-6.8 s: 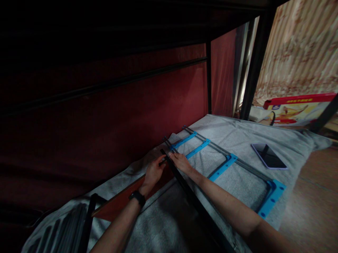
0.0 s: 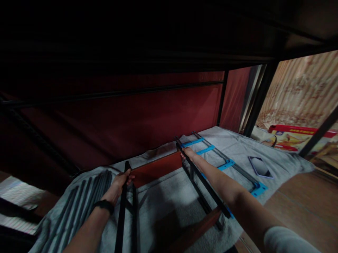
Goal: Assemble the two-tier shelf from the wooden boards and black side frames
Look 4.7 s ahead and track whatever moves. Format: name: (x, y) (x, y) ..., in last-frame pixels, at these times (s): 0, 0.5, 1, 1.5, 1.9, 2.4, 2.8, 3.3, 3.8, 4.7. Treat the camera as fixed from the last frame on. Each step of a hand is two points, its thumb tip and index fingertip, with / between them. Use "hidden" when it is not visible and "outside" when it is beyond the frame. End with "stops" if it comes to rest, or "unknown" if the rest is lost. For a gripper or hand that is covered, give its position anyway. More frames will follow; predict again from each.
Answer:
two-tier wooden shelf with black side frames: (166, 204) (164, 203) (160, 180) (157, 177) (165, 172) (173, 181) (177, 180) (173, 179) (160, 190) (159, 189)
left hand: (133, 170)/(131, 175) (123, 161)/(121, 168) unknown
right hand: (179, 147)/(179, 148) (183, 140)/(184, 143) (191, 127)/(193, 130) (202, 129)/(203, 133) (212, 140)/(212, 143) (228, 156)/(228, 158) (229, 156)/(233, 156) (228, 153)/(230, 156) (223, 151)/(222, 157) (222, 151)/(219, 157)

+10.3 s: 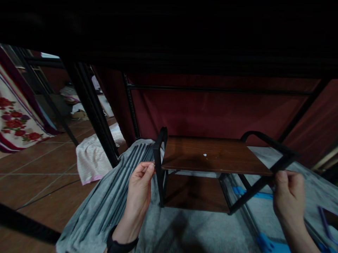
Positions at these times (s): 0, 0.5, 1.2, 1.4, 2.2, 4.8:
two-tier wooden shelf with black side frames: (203, 172) (203, 172) (203, 172) (200, 172) (201, 172) (189, 167)
left hand: (155, 165)/(154, 164) (157, 166)/(154, 163) (156, 147)/(155, 144) unknown
right hand: (279, 173)/(280, 177) (280, 172)/(280, 177) (279, 172)/(276, 176) (268, 170)/(268, 162) (265, 165)/(259, 160) (243, 136)/(237, 137)

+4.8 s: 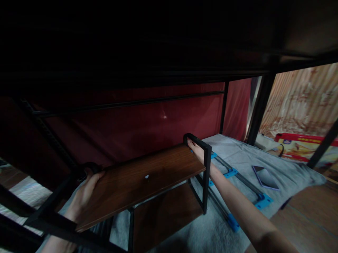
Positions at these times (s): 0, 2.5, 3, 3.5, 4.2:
two-tier wooden shelf with black side frames: (152, 193) (154, 193) (160, 192) (162, 193) (164, 190)
right hand: (188, 141)/(186, 142) (189, 141)/(189, 143) (192, 142)/(192, 145) (201, 156)/(197, 151) (210, 192)/(205, 185)

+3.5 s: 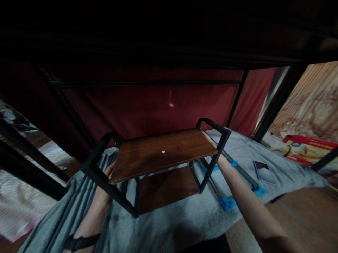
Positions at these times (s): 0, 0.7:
left hand: (120, 168)/(120, 162) (137, 217)/(135, 209)
right hand: (206, 141)/(202, 137) (209, 174)/(205, 169)

